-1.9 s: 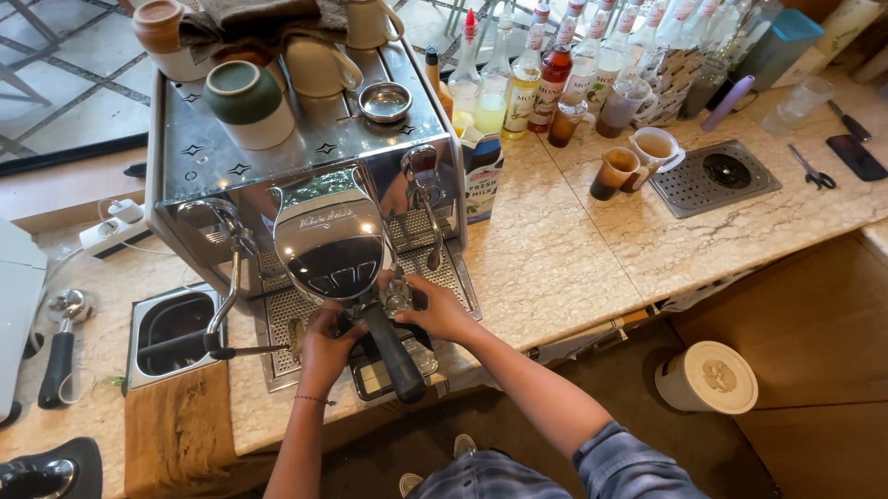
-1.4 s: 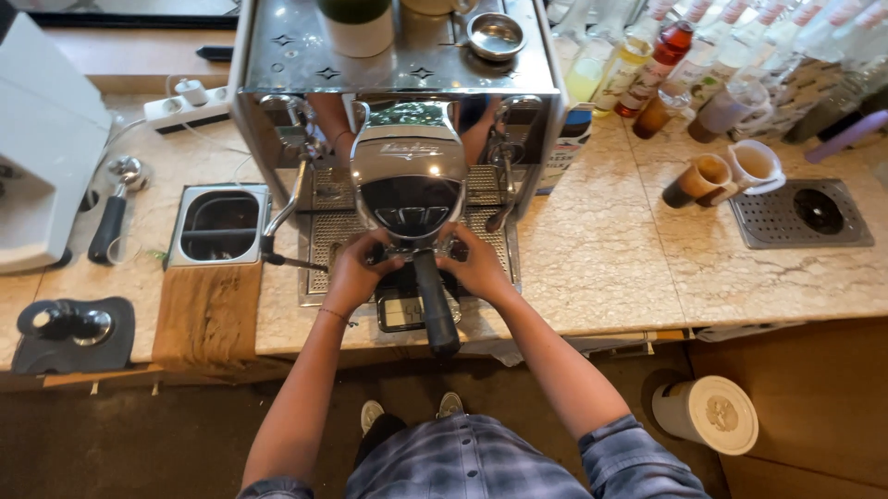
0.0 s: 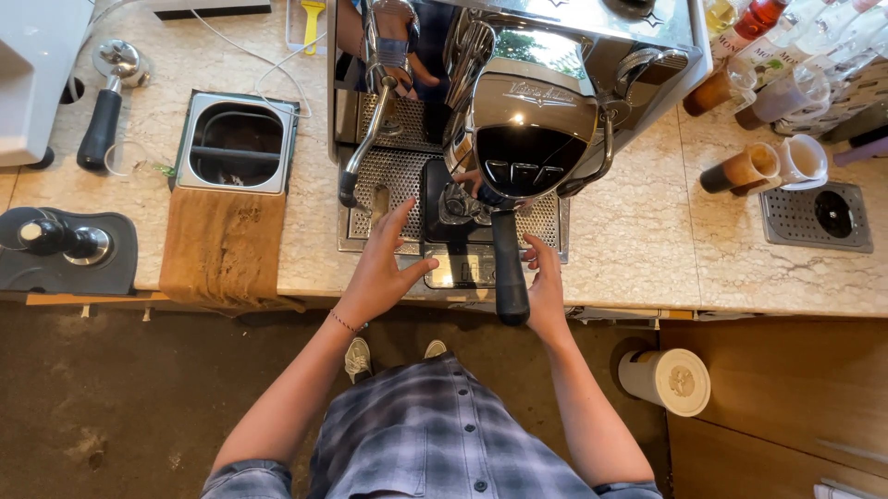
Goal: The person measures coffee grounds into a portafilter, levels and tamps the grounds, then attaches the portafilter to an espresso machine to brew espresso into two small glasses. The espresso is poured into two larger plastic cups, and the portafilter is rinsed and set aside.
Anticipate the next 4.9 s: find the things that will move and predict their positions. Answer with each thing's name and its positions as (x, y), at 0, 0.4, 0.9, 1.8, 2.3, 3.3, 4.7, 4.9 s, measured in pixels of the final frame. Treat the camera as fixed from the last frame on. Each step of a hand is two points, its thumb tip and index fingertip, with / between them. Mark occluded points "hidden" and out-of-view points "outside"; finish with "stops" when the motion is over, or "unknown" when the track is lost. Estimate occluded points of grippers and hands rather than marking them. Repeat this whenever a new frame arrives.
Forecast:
left hand: (441, 261)/(414, 196) (426, 284)/(404, 216) (417, 264)/(406, 225) (392, 206)/(396, 210) (392, 203)/(395, 206) (325, 181)/(357, 212) (379, 97)/(428, 109) outside
right hand: (503, 273)/(525, 237) (539, 266)/(543, 258) (492, 236)/(501, 222) (481, 310)/(486, 307) stops

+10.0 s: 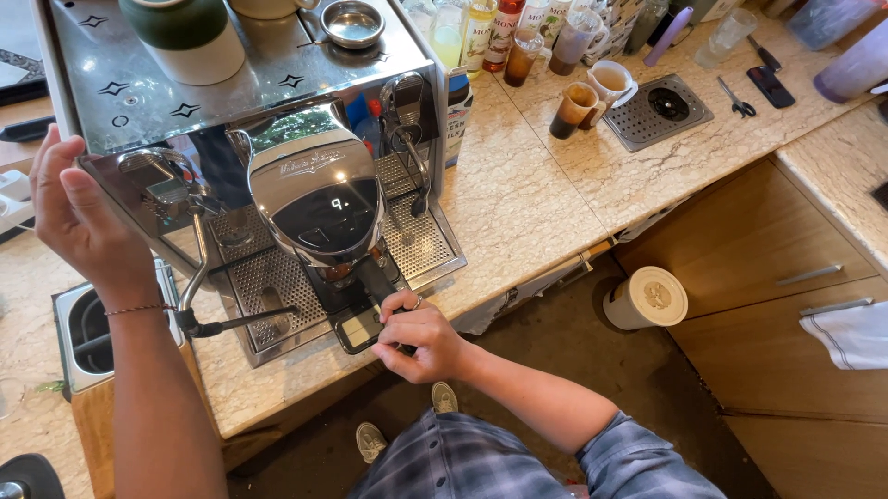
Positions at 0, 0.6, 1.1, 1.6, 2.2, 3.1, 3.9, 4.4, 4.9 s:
left hand: (64, 171)/(84, 146) (68, 172)/(80, 143) (71, 178)/(80, 146) (76, 177)/(83, 144) (77, 176)/(84, 143) (78, 176)/(85, 143) (90, 173)/(90, 141) (83, 175)/(85, 143) (82, 180)/(119, 174)

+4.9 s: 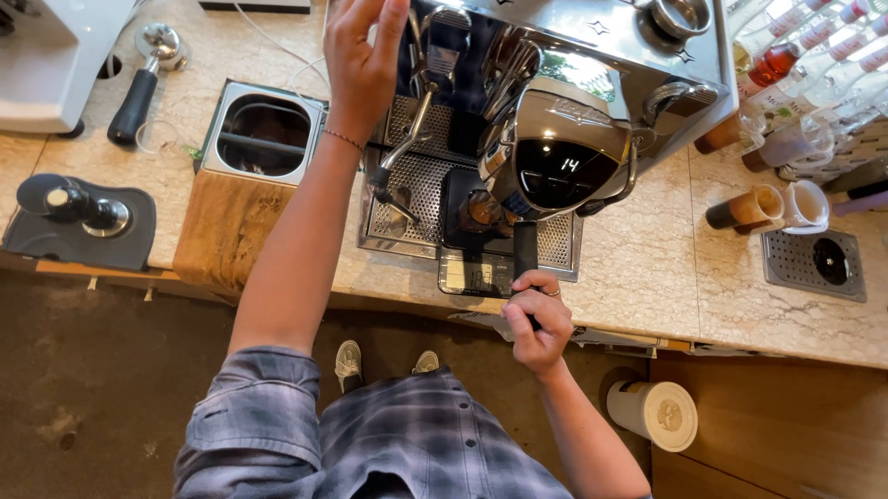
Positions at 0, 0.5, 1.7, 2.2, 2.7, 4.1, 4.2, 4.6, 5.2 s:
left hand: (399, 0)/(412, 14) outside outside stops

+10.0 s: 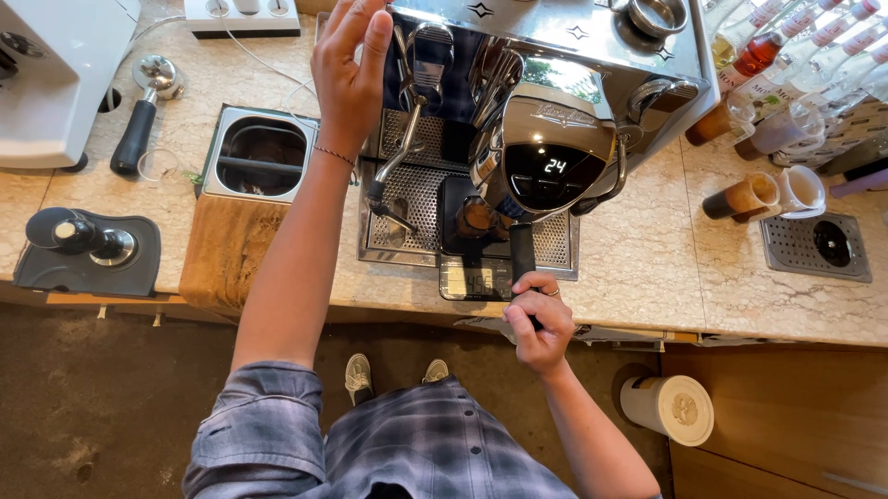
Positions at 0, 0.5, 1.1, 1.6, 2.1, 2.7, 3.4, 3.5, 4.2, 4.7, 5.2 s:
left hand: (383, 19)/outside (384, 19)/outside (383, 19)/outside (384, 20)/outside (383, 20)/outside (383, 20)/outside (382, 20)/outside (383, 21)/outside (384, 18)/outside (366, 77)/(381, 78) (485, 252)/(456, 201)
right hand: (514, 305)/(508, 323) (514, 305)/(510, 322) (513, 305)/(510, 322) (514, 306)/(510, 323) (513, 305)/(509, 324) (513, 305)/(509, 323) (514, 305)/(509, 324) (514, 305)/(509, 324) (512, 305)/(508, 323) (553, 301)/(574, 268) (505, 238)/(528, 198)

